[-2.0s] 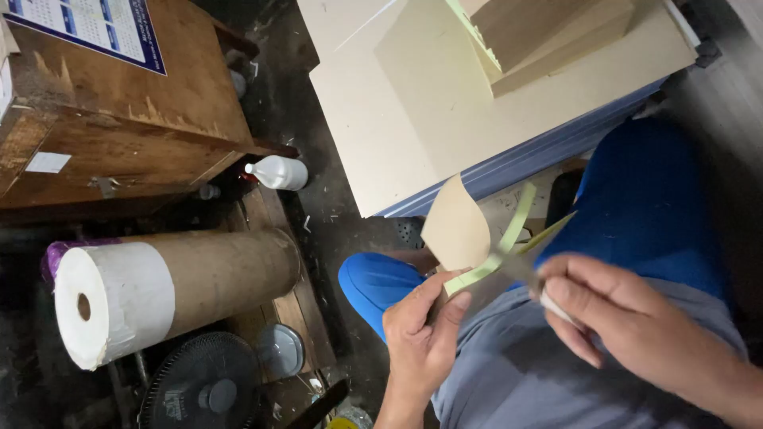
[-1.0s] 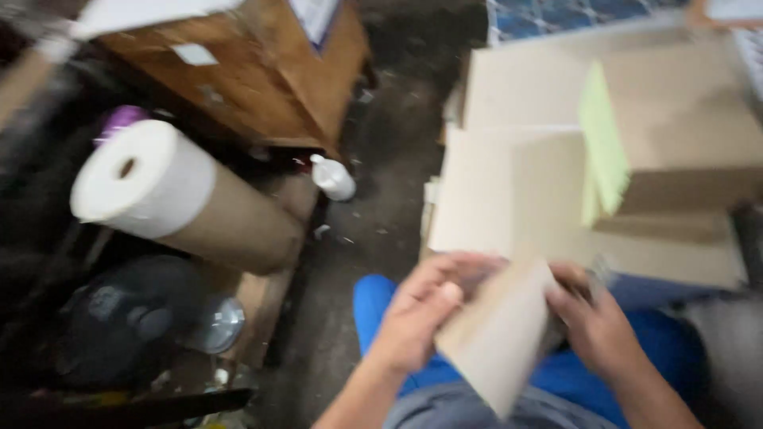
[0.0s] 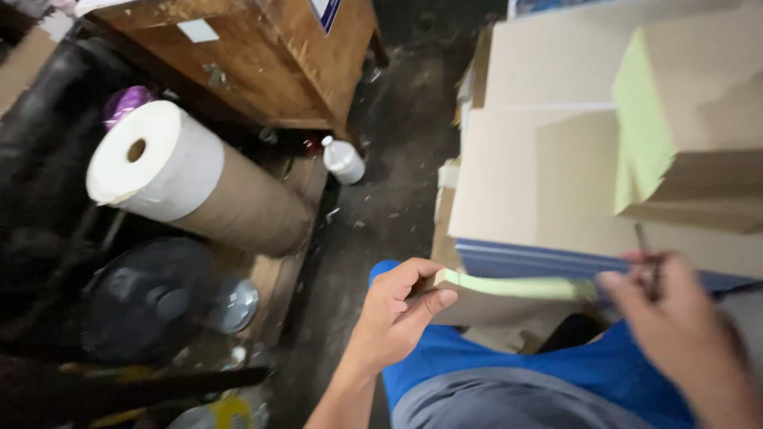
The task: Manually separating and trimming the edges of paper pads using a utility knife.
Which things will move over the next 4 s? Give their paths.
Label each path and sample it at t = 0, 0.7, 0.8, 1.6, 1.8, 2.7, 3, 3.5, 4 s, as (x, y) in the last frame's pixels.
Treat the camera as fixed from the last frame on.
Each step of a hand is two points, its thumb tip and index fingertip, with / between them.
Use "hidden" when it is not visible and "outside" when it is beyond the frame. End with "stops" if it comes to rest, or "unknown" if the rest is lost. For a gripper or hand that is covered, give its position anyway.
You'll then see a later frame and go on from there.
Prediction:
utility knife with white handle: (645, 260) (493, 349) (490, 345) (501, 367) (492, 342) (507, 372) (528, 331) (526, 336) (511, 371)
brown paper pad with green spine: (515, 298) (515, 324) (516, 325) (538, 323) (535, 316) (536, 322) (537, 323) (529, 314) (534, 317)
left hand: (451, 295)/(448, 280) (460, 340)/(455, 320) (461, 341)/(456, 322) (479, 340)/(478, 321) (479, 340)/(478, 323) (483, 337)/(487, 317) (483, 345)/(492, 320) (482, 338)/(483, 312) (480, 337)/(481, 314)
right hand: (605, 282)/(625, 268) (504, 350)/(491, 370) (502, 348)/(487, 371) (518, 369)/(496, 380) (513, 355)/(491, 368) (529, 383)/(506, 393) (514, 361)/(512, 338) (542, 352)/(518, 349) (528, 379)/(503, 393)

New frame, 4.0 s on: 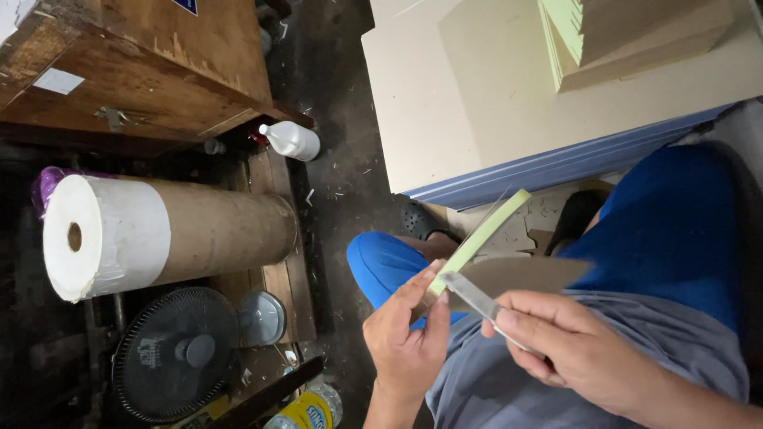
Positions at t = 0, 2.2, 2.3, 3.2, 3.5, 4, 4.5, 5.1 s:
utility knife with white handle: (489, 310) (571, 190) (618, 190) outside hidden hidden hidden (697, 236)
brown paper pad with green spine: (489, 250) hidden hidden outside outside outside stops
brown paper pad with green spine: (638, 14) (638, 14) (638, 14) (638, 14) (638, 14) (638, 14) outside outside
right hand: (506, 314)/(489, 334) (549, 201)/(551, 202) (600, 199)/(599, 203) outside outside outside outside (690, 252)/(679, 247)

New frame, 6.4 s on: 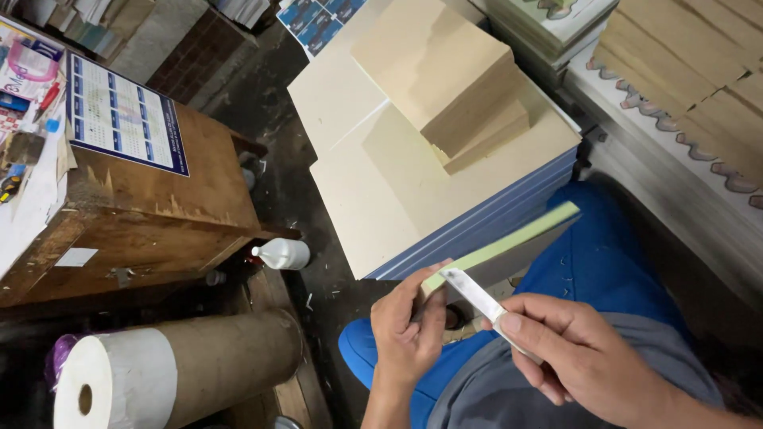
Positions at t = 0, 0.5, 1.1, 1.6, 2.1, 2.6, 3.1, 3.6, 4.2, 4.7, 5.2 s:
utility knife with white handle: (491, 310) (487, 313) (485, 327) (476, 316) (485, 291) (490, 314) (563, 281) (720, 317) outside outside outside
brown paper pad with green spine: (501, 253) (501, 246) (479, 239) (487, 240) (523, 270) (505, 257) (500, 276) (584, 304) outside outside outside
left hand: (439, 289)/(437, 268) (449, 297)/(438, 275) (443, 287)/(426, 268) (466, 298)/(439, 271) (464, 302)/(460, 285) (453, 308)/(458, 281) (467, 317)/(465, 287) (519, 341)/(518, 306) outside outside outside
right hand: (511, 316)/(495, 329) (506, 319)/(486, 333) (500, 340)/(486, 346) (492, 329)/(467, 331) (504, 293)/(497, 314) (514, 320)/(505, 341) (524, 271)/(529, 276) (689, 320)/(663, 282) outside outside outside

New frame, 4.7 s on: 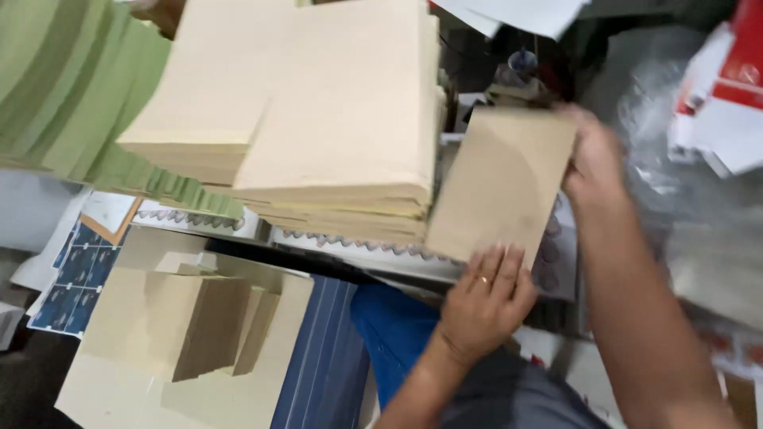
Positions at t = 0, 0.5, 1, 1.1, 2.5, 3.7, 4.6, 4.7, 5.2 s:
utility knife with white handle: (612, 168) (586, 149) hidden hidden (320, 421) outside outside outside outside
brown paper pad with green spine: (503, 185) (504, 199) (517, 218) (517, 218) hidden hidden hidden hidden hidden
brown paper pad with green spine: (141, 319) (141, 319) (141, 319) (141, 319) outside outside outside outside outside
left hand: (523, 286)/(520, 269) (525, 271)/(519, 255) (439, 321)/(441, 311) (339, 308)/(326, 307) outside outside outside outside outside
right hand: (573, 113)/(559, 112) (570, 140)/(561, 134) (517, 159)/(528, 163) (505, 195)/(516, 196) (336, 427)/(330, 428) outside outside outside outside

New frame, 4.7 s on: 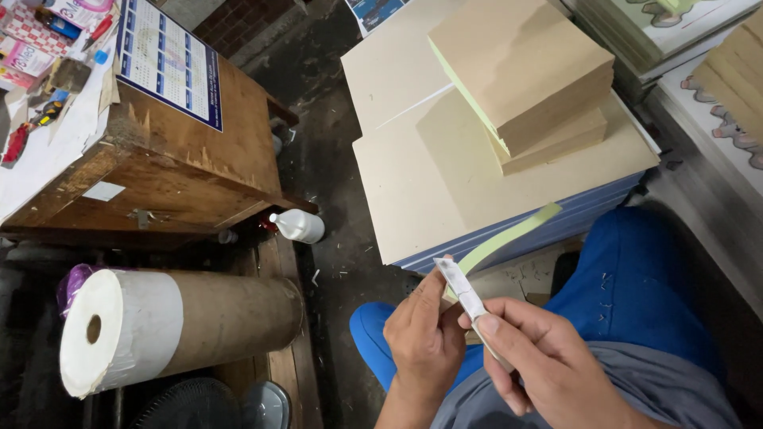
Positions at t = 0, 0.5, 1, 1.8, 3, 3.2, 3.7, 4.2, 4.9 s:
utility knife with white handle: (473, 307) (480, 309) (495, 294) (494, 311) (489, 290) (481, 287) (563, 287) (669, 312) (559, 294)
brown paper pad with green spine: (498, 242) (499, 243) (505, 252) (520, 265) (450, 265) (441, 262) (480, 269) (516, 188) (496, 213)
left hand: (460, 298)/(442, 265) (461, 295)/(446, 263) (459, 295)/(450, 266) (465, 303)/(472, 271) (462, 307)/(448, 270) (461, 306)/(449, 274) (471, 301)/(462, 278) (394, 219)/(403, 209) (399, 227)/(403, 216)
right hand: (486, 317)/(464, 319) (496, 322)/(476, 328) (519, 298)/(496, 313) (514, 316)/(502, 337) (472, 305)/(478, 283) (474, 295)/(478, 280) (532, 289)/(545, 308) (616, 318)/(613, 335) (500, 298)/(524, 272)

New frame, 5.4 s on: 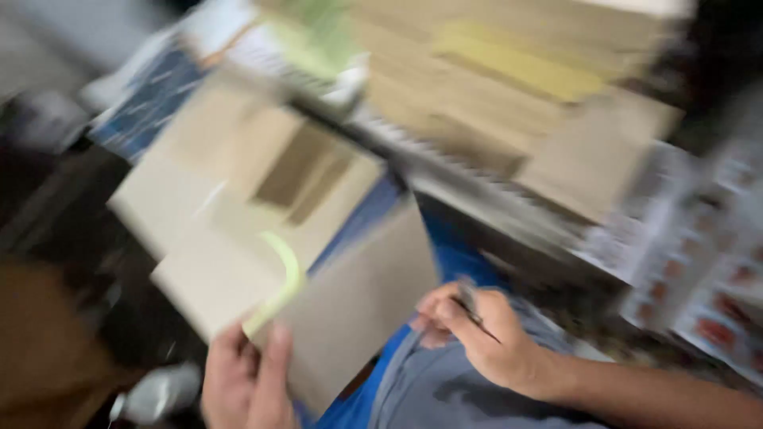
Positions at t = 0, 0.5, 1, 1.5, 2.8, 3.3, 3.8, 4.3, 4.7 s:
utility knife with white handle: (469, 305) outside outside hidden (410, 271) (343, 350) (339, 372) (341, 371) (322, 375)
brown paper pad with green spine: (346, 304) (604, 276) (685, 153) (581, 198) hidden hidden hidden hidden hidden
brown paper pad with green spine: (238, 141) (238, 141) (238, 141) (238, 141) (283, 186) (300, 310) (299, 317) (313, 318) (313, 313)
right hand: (442, 305)/(426, 312) (731, 274)/(657, 256) outside/(725, 141) (644, 223)/(640, 227) (422, 287)/(412, 284) (360, 351)/(352, 358) (352, 371)/(345, 381) (356, 371)/(351, 385) (341, 373)/(332, 386)

